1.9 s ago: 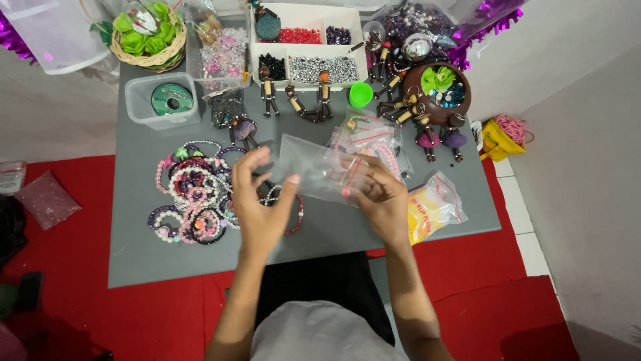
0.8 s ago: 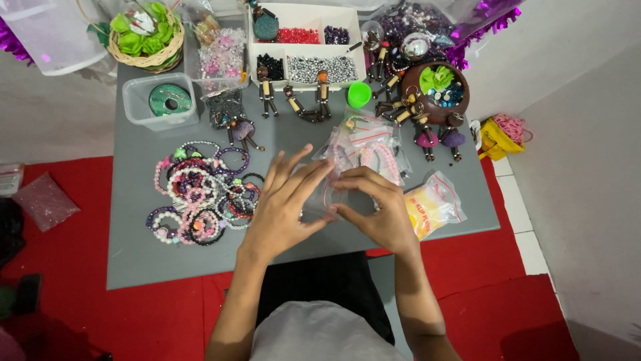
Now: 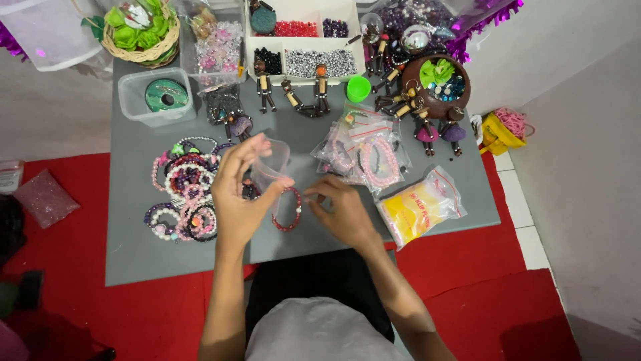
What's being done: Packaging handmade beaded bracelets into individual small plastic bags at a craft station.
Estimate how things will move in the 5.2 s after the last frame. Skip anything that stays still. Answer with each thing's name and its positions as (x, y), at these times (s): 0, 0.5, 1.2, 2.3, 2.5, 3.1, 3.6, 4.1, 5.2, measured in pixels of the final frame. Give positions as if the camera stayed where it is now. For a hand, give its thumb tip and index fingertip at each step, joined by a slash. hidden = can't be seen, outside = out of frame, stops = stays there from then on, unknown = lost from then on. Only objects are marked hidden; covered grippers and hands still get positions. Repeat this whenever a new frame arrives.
clear zip bag with red seal line: (268, 168) (238, 161) (211, 161) (228, 161) (228, 162) (231, 162) (233, 163) (239, 162) (301, 176)
silver-white beaded bracelet: (263, 195) (263, 195) (263, 195) (300, 176) (302, 173) (289, 182) (289, 182) (288, 182) (340, 151)
red beaded bracelet: (286, 209) (294, 198) (273, 191) (253, 185) stops
left hand: (293, 180)/(261, 136) (262, 164)/(223, 134) (237, 160)/(190, 139) (251, 164)/(211, 139) (251, 164)/(210, 140) (254, 164)/(216, 139) (256, 167)/(219, 142) (260, 167)/(225, 138) (328, 188)/(294, 147)
right hand: (308, 200)/(305, 194) (301, 184)/(303, 182) (272, 182)/(271, 176) (306, 180)/(297, 159) (306, 174)/(297, 165) (302, 180)/(295, 173) (311, 185)/(312, 181) (292, 170)/(283, 166) (356, 145)/(342, 129)

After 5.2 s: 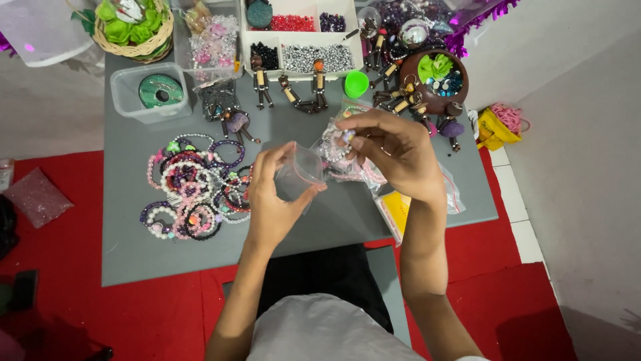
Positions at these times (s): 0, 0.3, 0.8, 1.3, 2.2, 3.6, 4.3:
clear zip bag with red seal line: (298, 172) (304, 175) (305, 176) (309, 177) (305, 174) (302, 169) (312, 162)
silver-white beaded bracelet: (338, 146) (329, 158) (331, 159) (330, 160) (302, 178) (288, 174) (298, 174)
left hand: (325, 184)/(291, 143) (331, 185)/(297, 142) (331, 184)/(300, 146) (335, 186)/(302, 145) (332, 181)/(297, 143) (275, 175)/(269, 167) (291, 178)/(283, 170)
right hand: (354, 140)/(340, 124) (349, 150)/(331, 140) (346, 154)/(338, 140) (337, 152)/(334, 138) (329, 171)/(326, 165) (333, 169)/(327, 172) (320, 181)/(313, 179)

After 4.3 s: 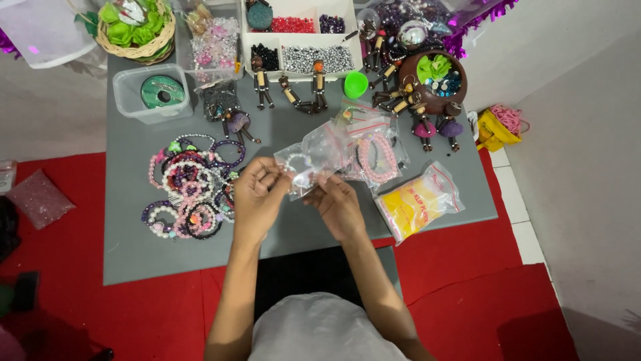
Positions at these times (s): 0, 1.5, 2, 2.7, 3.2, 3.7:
clear zip bag with red seal line: (311, 160) (292, 162) (293, 162) (311, 173) stops
silver-white beaded bracelet: (297, 172) (307, 180) (306, 180) (317, 191) (312, 193) (312, 190)
left hand: (291, 177)/(283, 168) (301, 172)/(297, 170) (301, 172)/(297, 166) (317, 187)/(306, 169) (298, 182)/(289, 167) (286, 168)/(283, 161)
right hand: (320, 180)/(313, 178) (322, 189)/(323, 181) (315, 194)/(316, 188) (329, 150)/(327, 147) (318, 159)/(316, 159) (323, 158)/(319, 156)

